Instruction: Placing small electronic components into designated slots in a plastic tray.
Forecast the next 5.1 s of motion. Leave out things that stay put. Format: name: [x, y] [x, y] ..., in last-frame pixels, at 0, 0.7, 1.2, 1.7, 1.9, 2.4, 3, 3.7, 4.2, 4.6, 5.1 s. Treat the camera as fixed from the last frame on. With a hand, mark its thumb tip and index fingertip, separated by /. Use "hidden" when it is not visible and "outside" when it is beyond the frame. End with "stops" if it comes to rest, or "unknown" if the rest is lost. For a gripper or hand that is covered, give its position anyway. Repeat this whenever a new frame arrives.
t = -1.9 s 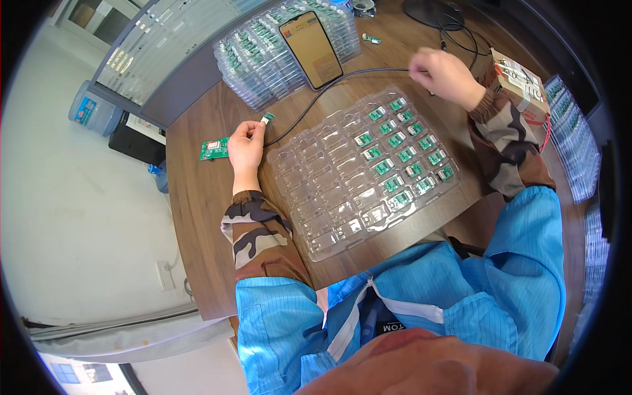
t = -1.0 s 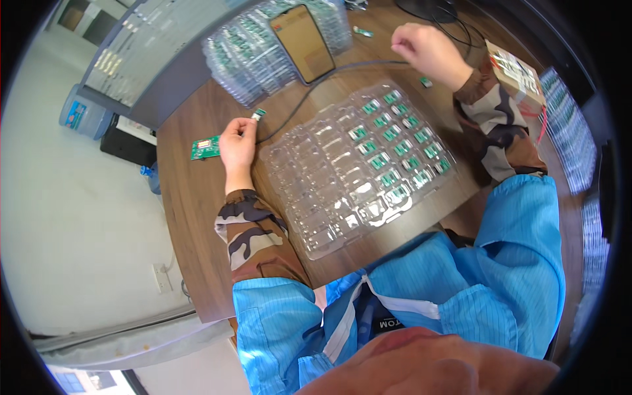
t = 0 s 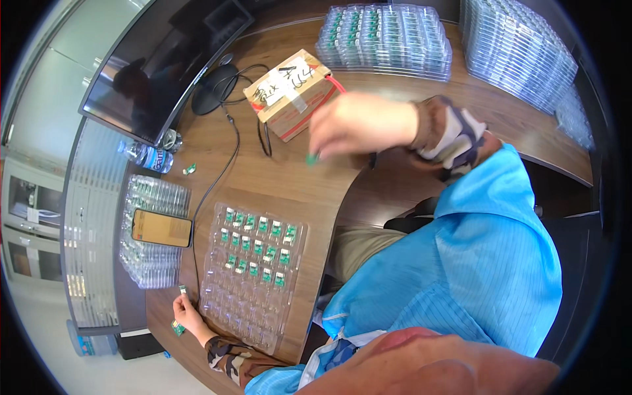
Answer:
small green circuit board: [312, 159] [377, 38] hidden hidden hidden hidden hidden hidden hidden hidden hidden
small green circuit board: [183, 288] [180, 292] [180, 288] [183, 282] [183, 277] [179, 275] stops
white test cable connector: [184, 293] [181, 296] [181, 292] [184, 286] [184, 282] [179, 280] stops
left hand: [182, 295]/[184, 296] [180, 296]/[183, 298] [179, 295]/[182, 297] [184, 291]/[185, 291] [184, 284]/[184, 286] [179, 283]/[180, 284] stops
right hand: [330, 149]/[323, 144] [378, 40]/[376, 38] [362, 54]/[358, 51] [267, 225]/[264, 223] [217, 221]/[215, 220] [228, 249]/[224, 247] [209, 220]/[207, 215] [196, 195]/[201, 207] [199, 179]/[200, 202] [202, 171]/[201, 197] [202, 173]/[202, 191]

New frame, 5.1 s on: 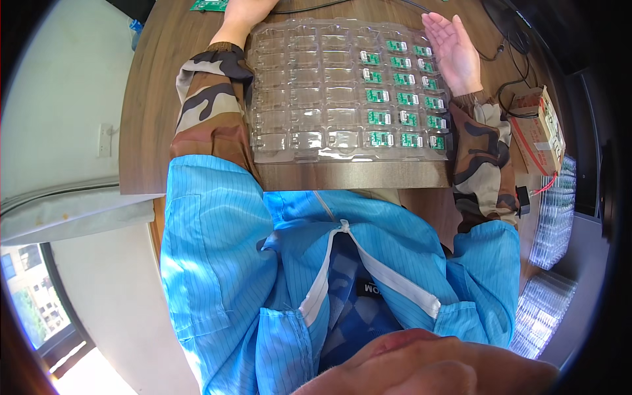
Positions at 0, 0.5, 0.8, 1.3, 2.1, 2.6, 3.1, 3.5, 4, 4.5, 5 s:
small green circuit board: outside outside outside outside outside outside outside outside outside [323, 3] [360, 17]

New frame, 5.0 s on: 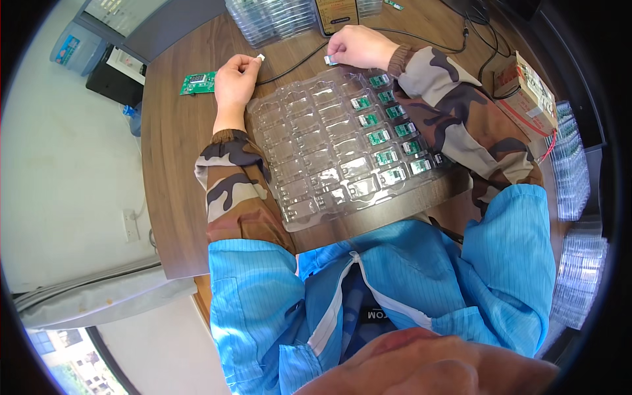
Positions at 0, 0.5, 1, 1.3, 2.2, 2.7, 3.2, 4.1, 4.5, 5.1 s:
small green circuit board: [361, 102] [361, 102] [354, 98] [299, 64] [270, 47] [270, 48] [268, 50] [263, 55] stops
white test cable connector: [261, 58] [258, 56] [263, 54] [265, 53] [267, 48] [269, 49] [267, 52] [257, 59] stops
left hand: [259, 60]/[254, 64] [259, 58]/[253, 61] [262, 57]/[255, 60] [264, 55]/[259, 59] [267, 52]/[261, 55] [267, 52]/[263, 54] [266, 53]/[264, 54] [256, 60]/[252, 62] stops
right hand: [332, 57]/[334, 54] [371, 86]/[364, 83] [365, 91]/[356, 85] [304, 58]/[299, 58] [276, 38]/[276, 45] [277, 40]/[279, 41] [270, 47]/[278, 44] [527, 165]/[532, 151] [529, 165]/[526, 159] [527, 163]/[526, 155]

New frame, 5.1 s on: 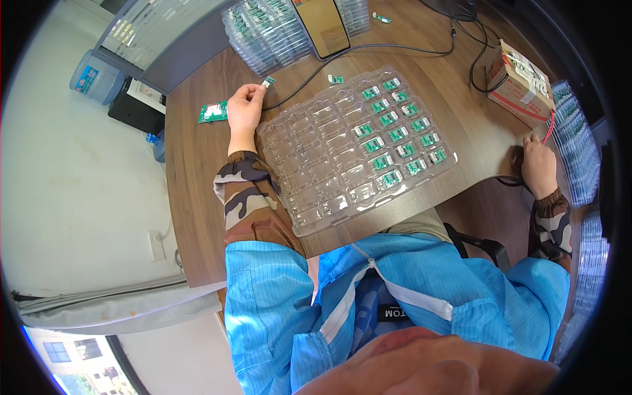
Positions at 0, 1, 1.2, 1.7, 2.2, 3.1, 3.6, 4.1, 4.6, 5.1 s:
small green circuit board: [336, 79] [336, 79] [336, 79] [336, 79] [336, 79] [476, 94] [591, 129] [588, 133] hidden hidden
small green circuit board: [269, 82] [269, 83] [271, 82] [270, 87] [268, 86] [253, 92] [249, 92] [246, 94] [247, 100] [265, 88]
white test cable connector: [265, 85] [265, 87] [267, 85] [266, 90] [264, 90] [249, 95] [246, 96] [243, 98] [244, 104] [261, 93]
left hand: [262, 88]/[260, 90] [263, 88]/[260, 91] [264, 87]/[261, 89] [265, 92]/[261, 95] [263, 92]/[260, 95] [247, 95]/[246, 99] [245, 95]/[244, 99] [240, 98]/[240, 102] [244, 103]/[244, 106] [259, 94]/[254, 96]
right hand: [531, 154]/[530, 146] [531, 157]/[529, 147] [531, 138]/[532, 127] [342, 38]/[341, 14] [336, 63]/[331, 52] [481, 88]/[471, 82] [596, 130]/[596, 132] [590, 134]/[591, 138] stops

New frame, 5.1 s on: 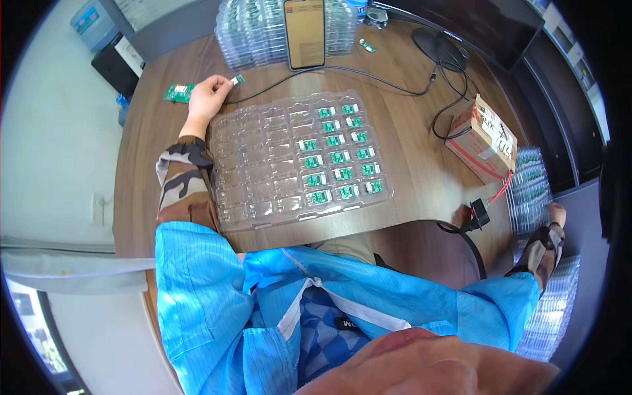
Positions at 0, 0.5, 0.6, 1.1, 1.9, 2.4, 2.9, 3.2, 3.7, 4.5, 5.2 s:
right hand: [550, 205]/[552, 205] [562, 129]/[570, 117] [498, 115]/[506, 95] [395, 86]/[388, 86] [393, 83]/[383, 89] [391, 82]/[383, 90] [394, 84]/[384, 92] [394, 83]/[385, 92] [390, 87]/[382, 95] [386, 97]/[381, 106] [380, 99]/[377, 109]

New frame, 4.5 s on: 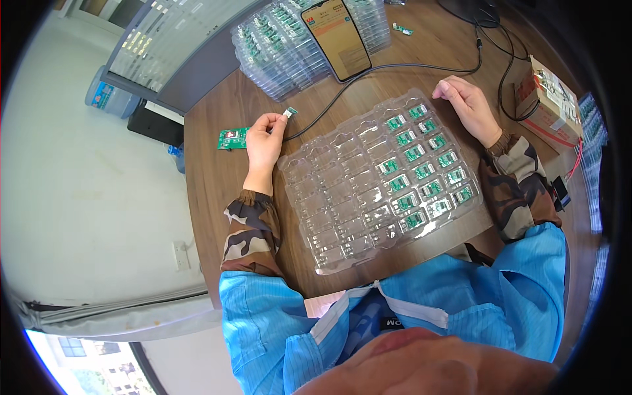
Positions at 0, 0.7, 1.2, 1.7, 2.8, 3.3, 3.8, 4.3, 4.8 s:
right hand: [443, 86]/[440, 96] [438, 90]/[437, 100] [436, 91]/[436, 100] [454, 103]/[451, 99] [554, 181]/[554, 173] [554, 177]/[553, 167] [554, 177]/[553, 167] [557, 181]/[556, 167] [402, 117]/[404, 115]

